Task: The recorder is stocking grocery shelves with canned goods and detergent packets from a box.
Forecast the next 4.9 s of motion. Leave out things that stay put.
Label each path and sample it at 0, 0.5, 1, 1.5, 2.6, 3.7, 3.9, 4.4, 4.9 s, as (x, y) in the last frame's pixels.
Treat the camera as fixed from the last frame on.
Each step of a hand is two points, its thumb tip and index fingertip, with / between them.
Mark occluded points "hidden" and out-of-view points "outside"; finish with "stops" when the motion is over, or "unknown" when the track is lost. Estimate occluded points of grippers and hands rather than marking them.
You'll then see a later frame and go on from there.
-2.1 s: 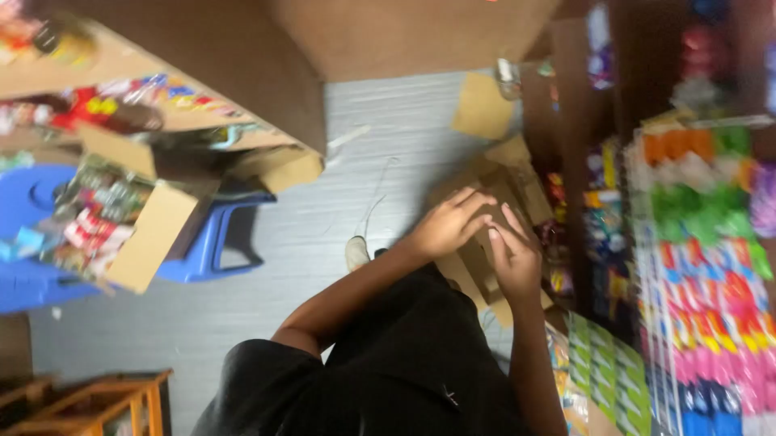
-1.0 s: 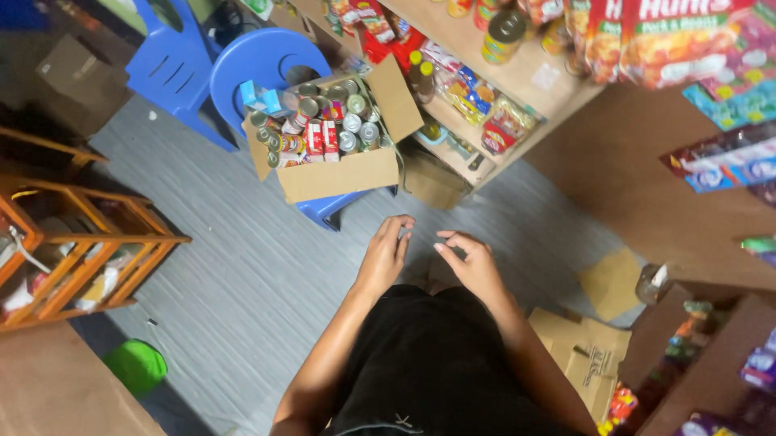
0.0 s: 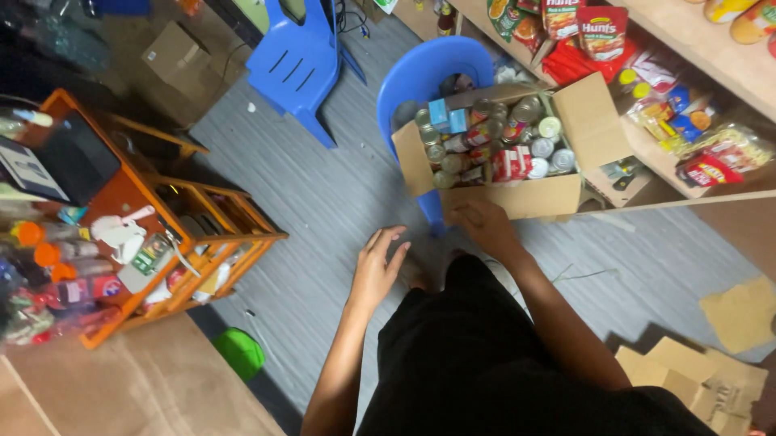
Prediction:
blue cream carton: (438, 113) (438, 113) (436, 90) (432, 51) outside outside outside outside outside
blue cream carton: (458, 120) (458, 120) (452, 102) (456, 87) outside outside outside outside outside
left hand: (407, 244)/(404, 227) (378, 140)/(379, 119) (429, 92)/(451, 82) (423, 57)/(440, 39) outside outside outside outside outside
right hand: (454, 217)/(455, 210) (427, 133)/(437, 108) (449, 110)/(460, 80) (445, 89)/(463, 65) outside outside outside outside outside

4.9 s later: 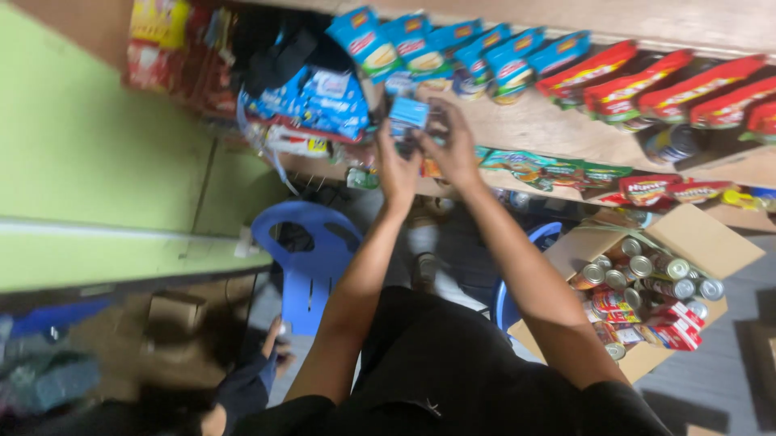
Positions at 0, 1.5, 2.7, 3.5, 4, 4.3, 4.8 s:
blue cream carton: (407, 120) (385, 115) stops
red and white carton: (674, 333) (674, 333) (659, 301) (432, 128) (430, 122) (429, 118) (428, 113)
left hand: (420, 144)/(389, 118) (553, 243)/(556, 215) (560, 247)/(570, 223) (424, 144)/(411, 118) (431, 158)/(419, 115) (434, 158)/(417, 114) (432, 156)/(416, 109)
right hand: (415, 135)/(428, 101) (596, 304)/(597, 302) (633, 287)/(679, 299) (424, 136)/(450, 117) (435, 123)/(449, 114) (441, 129)/(452, 115) (439, 127)/(447, 110)

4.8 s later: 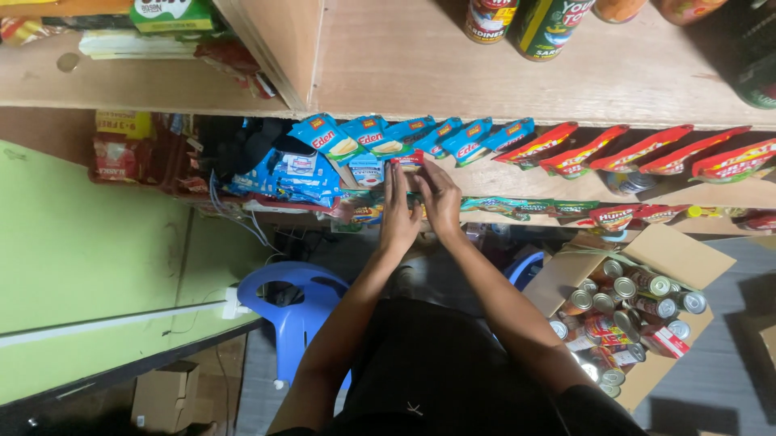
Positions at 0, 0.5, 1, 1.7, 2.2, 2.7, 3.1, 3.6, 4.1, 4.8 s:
red and white carton: (666, 340) (666, 340) (666, 340) (666, 340) (670, 328) (680, 322) (604, 276) (456, 211) (410, 169) (403, 171)
left hand: (417, 204)/(395, 163) (415, 198)/(390, 157) (409, 192)/(391, 156) (518, 256)/(521, 221) (611, 316)/(626, 292) (592, 294)/(600, 271) (588, 290)/(593, 259) (454, 228)/(446, 204) (417, 215)/(393, 185) (420, 216)/(389, 183)
right hand: (420, 177)/(426, 160) (412, 172)/(419, 151) (417, 167)/(420, 147) (550, 278)/(553, 266) (683, 345)/(721, 334) (692, 333)/(719, 333) (625, 289)/(646, 281) (462, 224)/(480, 201) (411, 183)/(429, 164) (408, 183)/(420, 166)

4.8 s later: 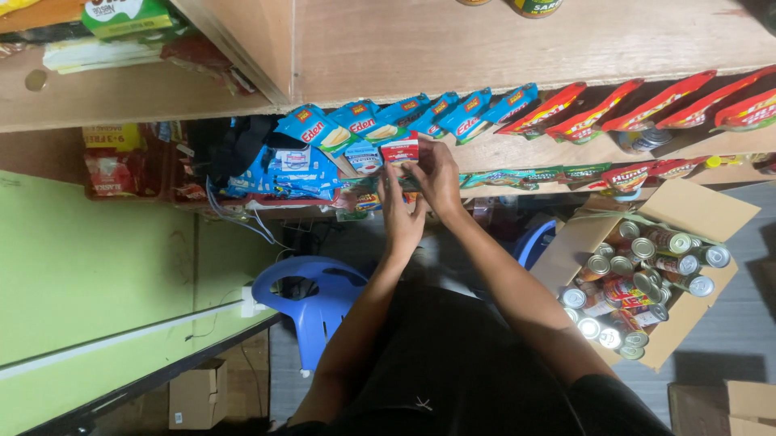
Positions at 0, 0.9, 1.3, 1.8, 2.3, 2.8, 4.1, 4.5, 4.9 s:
red can with yellow promo label: hidden hidden hidden (643, 286) (640, 271) (614, 251) outside outside outside
left hand: (423, 197)/(387, 165) (433, 198)/(392, 167) (520, 239)/(517, 211) (604, 274)/(593, 272) (614, 269)/(615, 251) (595, 283)/(601, 238) (341, 183)/(306, 151) (347, 185)/(321, 155) (351, 190)/(330, 159)
right hand: (407, 163)/(417, 143) (429, 174)/(437, 152) (534, 244)/(535, 241) (634, 287)/(645, 282) (628, 277)/(659, 264) (611, 267)/(634, 237) (297, 21)/outside (295, 11)/outside (303, 2)/outside

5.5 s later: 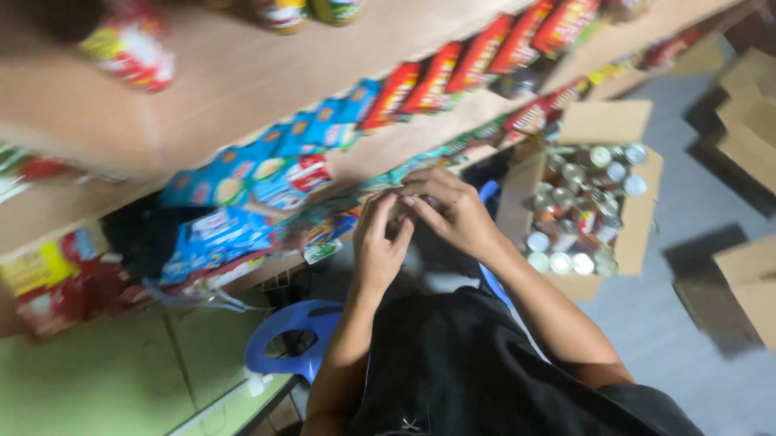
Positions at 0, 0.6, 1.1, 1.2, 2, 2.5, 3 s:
red and yellow can: hidden hidden (591, 245) (591, 251) (570, 201) (491, 190) (299, 99)
left hand: (409, 214)/(397, 191) (557, 234)/(554, 229) (567, 231)/(567, 216) (570, 233)/(568, 219) (568, 220)/(577, 181) (509, 208)/(481, 171) (330, 121)/(246, 82)
right hand: (409, 203)/(405, 191) (571, 241)/(572, 237) (580, 249)/(598, 235) (585, 254)/(599, 239) (576, 206)/(581, 187) (490, 223)/(494, 174) (437, 207)/(432, 155)

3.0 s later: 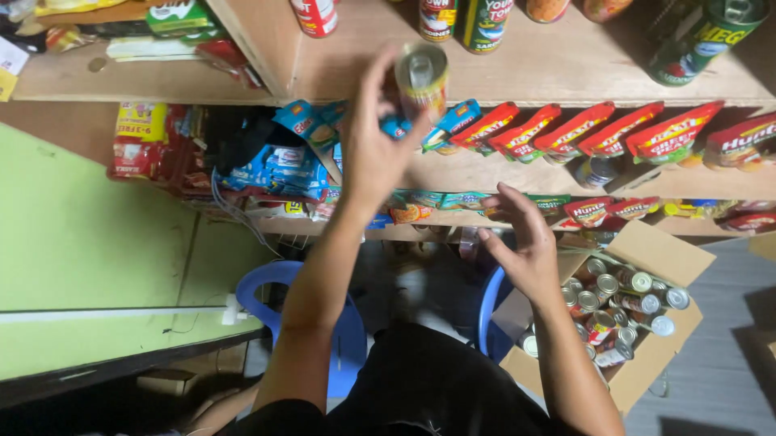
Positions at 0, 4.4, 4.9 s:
red and yellow can: (422, 82) hidden outside
right hand: (481, 232)/(501, 185) (470, 248)/(473, 219) (466, 253)/(469, 225)

